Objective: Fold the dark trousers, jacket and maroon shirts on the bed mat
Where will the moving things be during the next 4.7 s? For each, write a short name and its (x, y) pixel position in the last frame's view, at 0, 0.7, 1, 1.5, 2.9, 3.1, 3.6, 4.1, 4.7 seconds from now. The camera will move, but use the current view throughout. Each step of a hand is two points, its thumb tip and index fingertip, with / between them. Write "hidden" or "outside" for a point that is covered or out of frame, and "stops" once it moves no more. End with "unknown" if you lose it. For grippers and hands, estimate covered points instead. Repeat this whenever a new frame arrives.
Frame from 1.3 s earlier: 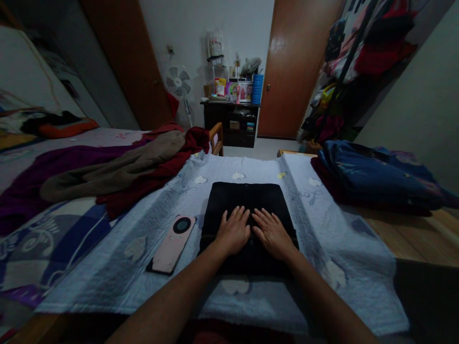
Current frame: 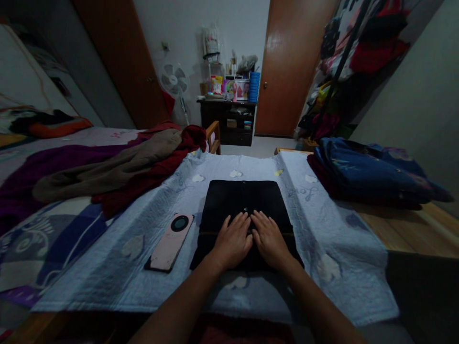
right hand: (255, 230)/(250, 215) (270, 209)/(269, 198) (295, 222)/(288, 217) (295, 222)/(292, 221) (286, 216)/(285, 212) (287, 215)/(285, 209) (254, 218)/(246, 209) (238, 230)/(238, 216) (238, 231)/(238, 216)

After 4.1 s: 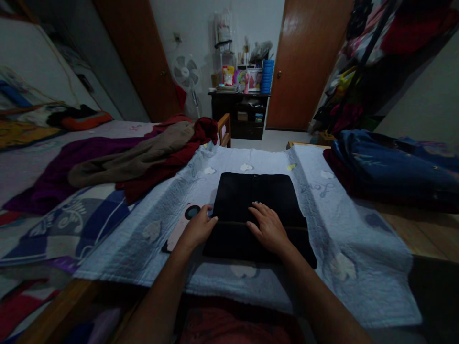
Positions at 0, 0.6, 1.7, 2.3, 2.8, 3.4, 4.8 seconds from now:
dark jacket with brown collar: (257, 214) (257, 214) (257, 214) (257, 214) (257, 214) (257, 215) (261, 195)
left hand: (216, 217)/(214, 209) (219, 207)/(216, 210) (217, 207)/(217, 205) (221, 206)/(220, 202) (223, 210)/(220, 199) (224, 198)/(223, 198) (232, 183)/(234, 177)
right hand: (248, 223)/(248, 209) (248, 223)/(248, 209) (249, 223)/(249, 209) (248, 222)/(249, 209) (249, 223)/(249, 210) (285, 206)/(293, 195) (293, 187)/(290, 185)

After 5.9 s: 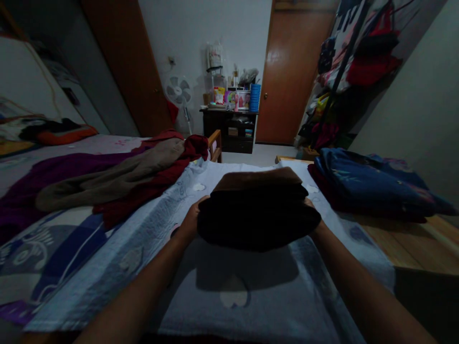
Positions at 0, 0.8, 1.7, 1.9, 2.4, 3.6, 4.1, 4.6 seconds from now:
dark jacket with brown collar: (256, 208) (253, 257) stops
left hand: (215, 207)/(219, 203) (223, 244)/(233, 240) (266, 261)/(265, 235) (265, 262)/(264, 238) (266, 262)/(264, 238) (265, 261)/(263, 238) (262, 259)/(263, 236) (230, 237)/(236, 228)
right hand: (291, 193)/(284, 196) (290, 241)/(277, 234) (273, 224)/(272, 226) (264, 227)/(271, 226) (274, 221)/(271, 223) (299, 236)/(313, 250) (304, 253)/(313, 265) (323, 294)/(329, 290)

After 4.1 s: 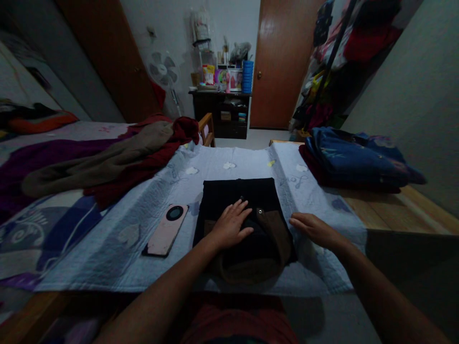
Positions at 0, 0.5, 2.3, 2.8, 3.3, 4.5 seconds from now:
dark jacket with brown collar: (242, 226) (242, 226) (243, 226) (243, 226) (242, 220) (230, 216)
left hand: (252, 229)/(253, 210) (222, 211)/(228, 204) unknown
right hand: (288, 221)/(297, 231) (303, 252)/(308, 249) (268, 204)/(273, 193) (271, 202)/(269, 205) (275, 202)/(271, 204) (268, 202)/(267, 201)

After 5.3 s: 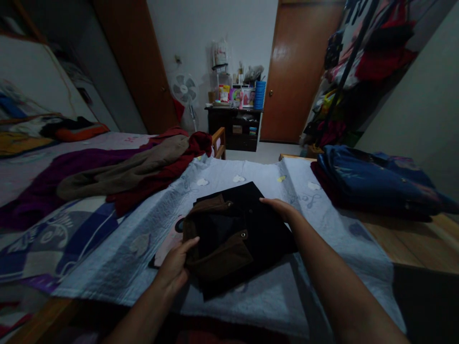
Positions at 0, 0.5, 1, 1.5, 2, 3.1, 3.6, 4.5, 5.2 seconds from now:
dark jacket with brown collar: (239, 234) (242, 234) (243, 222) (240, 229) (240, 231) stops
left hand: (201, 239)/(201, 232) (212, 236)/(210, 227) (205, 211)/(205, 202) (226, 185)/(231, 182) (229, 187)/(234, 180) (241, 210)/(239, 198) (241, 217)/(240, 204) (209, 236)/(202, 221) (216, 224)/(213, 216)
right hand: (259, 201)/(259, 209) (262, 202)/(259, 209) (276, 201)/(270, 204) (272, 242)/(270, 239) (277, 261)/(276, 267) (246, 214)/(249, 213) (244, 213)/(244, 201) (249, 212)/(253, 197) (248, 219)/(251, 205)

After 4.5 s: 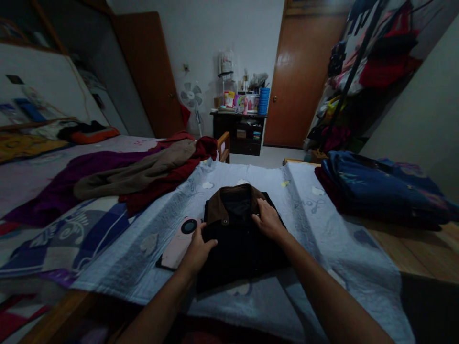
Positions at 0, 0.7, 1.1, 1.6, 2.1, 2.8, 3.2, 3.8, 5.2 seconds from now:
left hand: (214, 238)/(207, 223) (222, 226)/(218, 219) (220, 231)/(213, 219) (221, 231)/(214, 220) (220, 232)/(214, 221) (220, 231)/(214, 220) (219, 224)/(216, 215) (219, 222)/(210, 206) (249, 220)/(242, 217)
right hand: (253, 215)/(257, 200) (252, 222)/(255, 208) (235, 230)/(237, 215) (236, 231)/(237, 218) (271, 216)/(278, 211) (267, 219)/(271, 219) (271, 215)/(275, 217) (277, 223)/(282, 215) (261, 197)/(263, 196)

